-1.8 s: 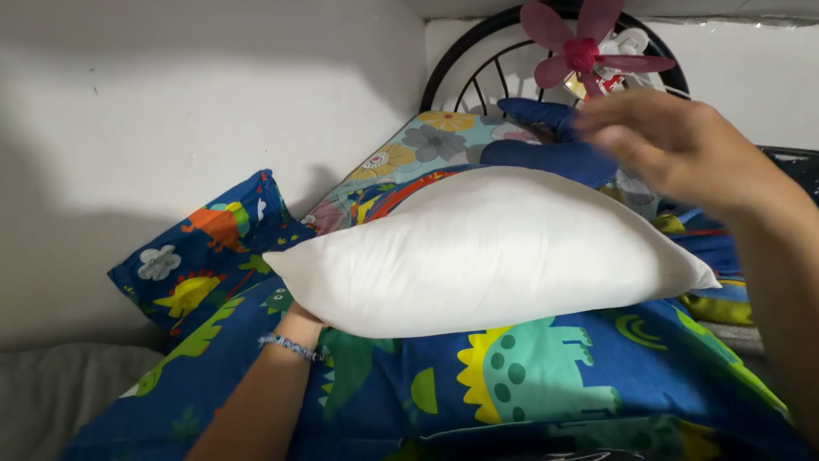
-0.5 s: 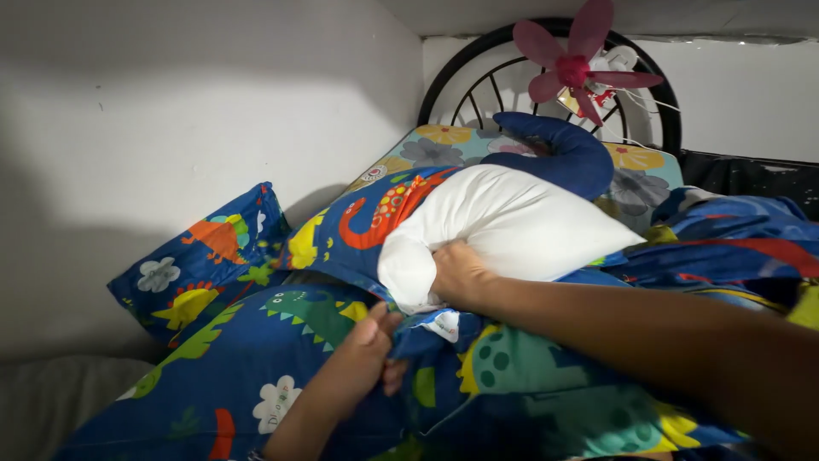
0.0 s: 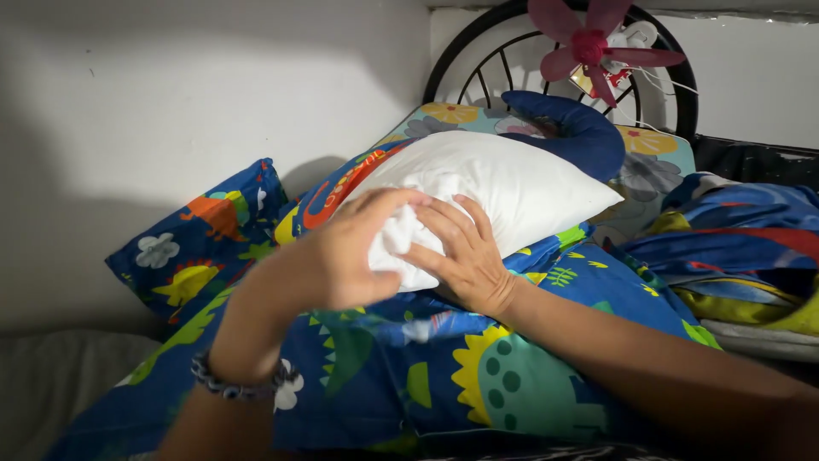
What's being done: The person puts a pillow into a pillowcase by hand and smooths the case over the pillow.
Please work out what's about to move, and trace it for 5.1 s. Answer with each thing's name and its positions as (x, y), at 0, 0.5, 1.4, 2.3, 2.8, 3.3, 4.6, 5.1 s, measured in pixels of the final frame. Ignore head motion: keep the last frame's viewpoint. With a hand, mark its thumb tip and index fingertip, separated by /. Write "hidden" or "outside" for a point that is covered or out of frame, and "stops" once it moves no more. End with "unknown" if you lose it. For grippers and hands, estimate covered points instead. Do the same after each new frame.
white pillow: (480, 199) (465, 185) (495, 183) (461, 186) (512, 223) (516, 236) (506, 258) (452, 279)
blue dinosaur-print pillowcase: (335, 195) (408, 310) (350, 204) (340, 192) (382, 182) (450, 327) (426, 190) (502, 174)
left hand: (390, 273)/(410, 192) (383, 181)/(359, 147) (487, 227)/(542, 197) (379, 253)/(395, 233) (400, 305)/(421, 287) (550, 142)/(546, 154) (551, 199)/(547, 207) (468, 195)/(490, 186)
right hand: (420, 264)/(397, 247) (412, 282)/(392, 273) (437, 241)/(428, 236) (465, 175)/(453, 167) (516, 212)/(504, 206) (557, 187)/(542, 184) (589, 202)/(586, 172) (523, 217)/(545, 175)

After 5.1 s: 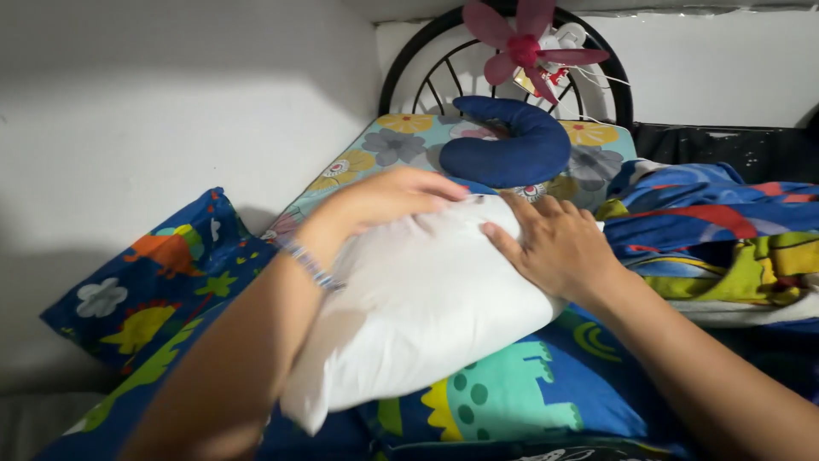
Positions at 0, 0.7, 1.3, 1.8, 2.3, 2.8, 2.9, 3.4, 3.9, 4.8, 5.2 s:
white pillow: (429, 295) (456, 254) (486, 235) (456, 249) (456, 225) (458, 214) (458, 209) (459, 205) (473, 214) (452, 216) (403, 212)
blue dinosaur-print pillowcase: (467, 187) (402, 187) (327, 217) (319, 236) (314, 238) (315, 237) (320, 229) (336, 203) (339, 213) (332, 226) (458, 259)
left hand: (437, 210)/(458, 199) (363, 206)/(362, 203) (400, 266)/(404, 248) (374, 325)/(320, 263) (433, 365)/(394, 333) (424, 328)/(447, 325) (432, 327)/(453, 334) (419, 343)/(440, 344) (418, 327)/(433, 322) (396, 263)/(405, 213) (338, 262)/(337, 210)
right hand: (490, 229)/(508, 186) (391, 329)/(377, 245) (413, 239)/(416, 222) (412, 237)/(423, 215) (391, 316)/(376, 304) (366, 288)/(349, 275) (356, 282)/(338, 266) (317, 255)/(308, 241) (355, 291)/(347, 280) (483, 231)/(501, 196) (487, 203)/(480, 210)

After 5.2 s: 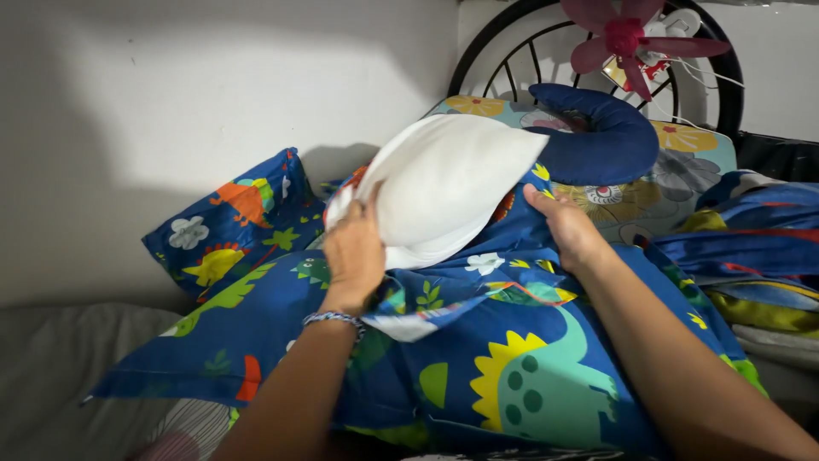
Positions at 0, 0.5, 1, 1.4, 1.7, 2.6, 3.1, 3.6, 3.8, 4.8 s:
white pillow: (442, 190) (429, 184) (424, 181) (412, 179) (417, 184) (462, 187) (446, 212) (440, 227) (439, 226) (449, 239)
blue dinosaur-print pillowcase: (493, 243) (503, 259) (513, 231) (494, 245) (497, 266) (518, 266) (393, 283) (410, 168) (410, 168) (387, 181)
left hand: (371, 232)/(376, 180) (485, 246)/(498, 225) (463, 170)/(467, 160) (468, 163)/(472, 160) (482, 165)/(481, 167) (485, 239)/(494, 230) (382, 173)/(373, 171) (337, 188)/(330, 178) (345, 187)/(333, 182) (400, 273)/(346, 224)
right hand: (530, 191)/(522, 198) (527, 190)/(505, 202) (498, 245)/(495, 252) (497, 263)/(518, 280) (508, 282)/(552, 302) (561, 207)/(535, 213) (452, 252)/(443, 167) (467, 269)/(436, 250) (468, 275)/(437, 227) (573, 172)/(568, 166)

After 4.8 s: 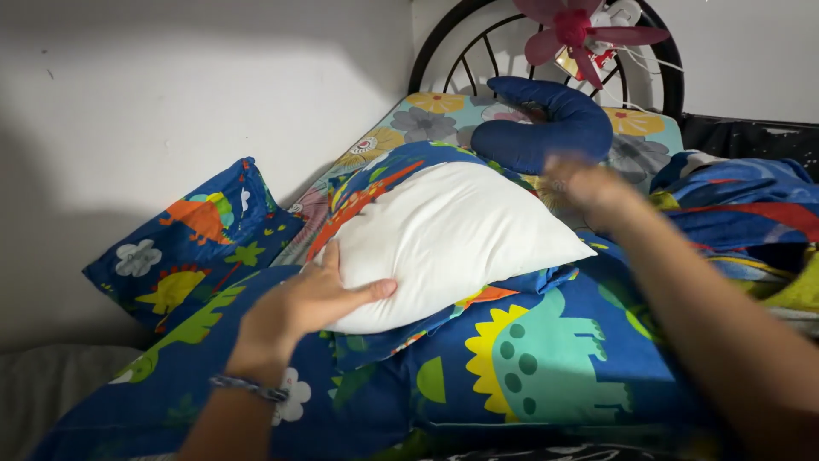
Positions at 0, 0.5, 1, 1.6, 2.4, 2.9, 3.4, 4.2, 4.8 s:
white pillow: (442, 243) (432, 222) (346, 215) (347, 215) (352, 225) (346, 232) (345, 234) (341, 240) (360, 207)
blue dinosaur-print pillowcase: (377, 190) (418, 146) (521, 194) (519, 192) (518, 192) (517, 179) (514, 188) (506, 168) (587, 138)
left hand: (396, 283)/(332, 237) (442, 311)/(459, 232) (327, 181)/(336, 164) (426, 151)/(431, 166) (437, 165)/(459, 180) (418, 198)/(431, 192) (423, 182)/(444, 191) (422, 201)/(441, 198) (418, 164)/(440, 162)
right hand: (554, 167)/(548, 161) (520, 218)/(508, 208) (442, 302)/(412, 273) (626, 183)/(620, 200) (609, 181)/(611, 201) (580, 176)/(579, 201) (519, 191)/(526, 220) (562, 185)/(563, 178) (626, 122)/(596, 114)

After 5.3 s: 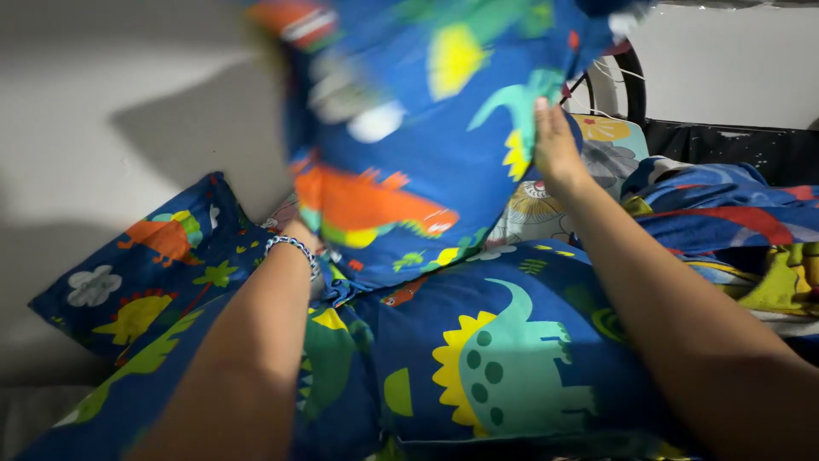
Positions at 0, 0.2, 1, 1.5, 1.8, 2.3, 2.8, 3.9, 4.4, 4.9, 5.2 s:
blue dinosaur-print pillowcase: (429, 134) (366, 135) (376, 135) (414, 133) (421, 130) (439, 132) (435, 118) (420, 118) (410, 129) (398, 147) (386, 165)
left hand: (318, 165)/(337, 164) (267, 180)/(287, 180) (287, 168)/(289, 166) (296, 153)/(303, 156) (311, 183)/(309, 186) (314, 184)/(309, 186) (419, 201)/(409, 151) (423, 154)/(414, 152) (418, 214)/(410, 215) (409, 234)/(403, 237) (407, 244)/(404, 244)
right hand: (545, 100)/(527, 107) (494, 111)/(485, 116) (484, 125)/(482, 137) (535, 124)/(534, 130) (516, 169)/(520, 160) (504, 207)/(506, 201) (498, 196)/(494, 180) (494, 176)/(501, 157) (451, 186)/(456, 174) (454, 218)/(457, 216) (481, 198)/(481, 190)

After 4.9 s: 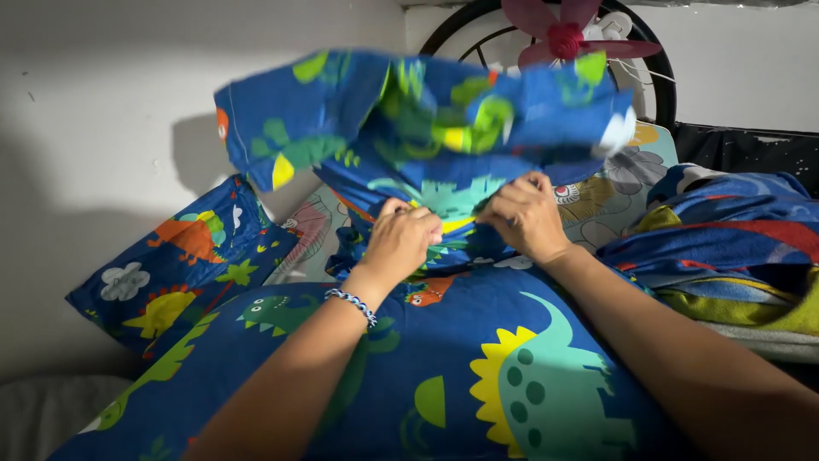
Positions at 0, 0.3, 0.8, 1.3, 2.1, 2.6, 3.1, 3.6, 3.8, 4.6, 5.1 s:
blue dinosaur-print pillowcase: (429, 147) (416, 166) (446, 112) (447, 130) (419, 108) (411, 123) (414, 126) (383, 121) (388, 123) (427, 122) (427, 130)
left hand: (437, 236)/(431, 239) (435, 247)/(432, 247) (458, 217)/(455, 215) (455, 232)/(450, 231) (490, 124)/(497, 111) (473, 152)/(475, 156) (471, 179)/(473, 185) (485, 168)/(482, 157) (492, 159)/(494, 157) (492, 198)/(493, 200) (511, 185)/(512, 185)
right hand: (484, 221)/(487, 220) (513, 202)/(513, 194) (540, 84)/(512, 88) (536, 82)/(502, 89) (559, 110)/(549, 105) (522, 125)/(524, 129) (540, 123)/(514, 126) (471, 80)/(450, 73) (467, 76)/(447, 68) (483, 105)/(465, 93) (492, 128)/(475, 113)

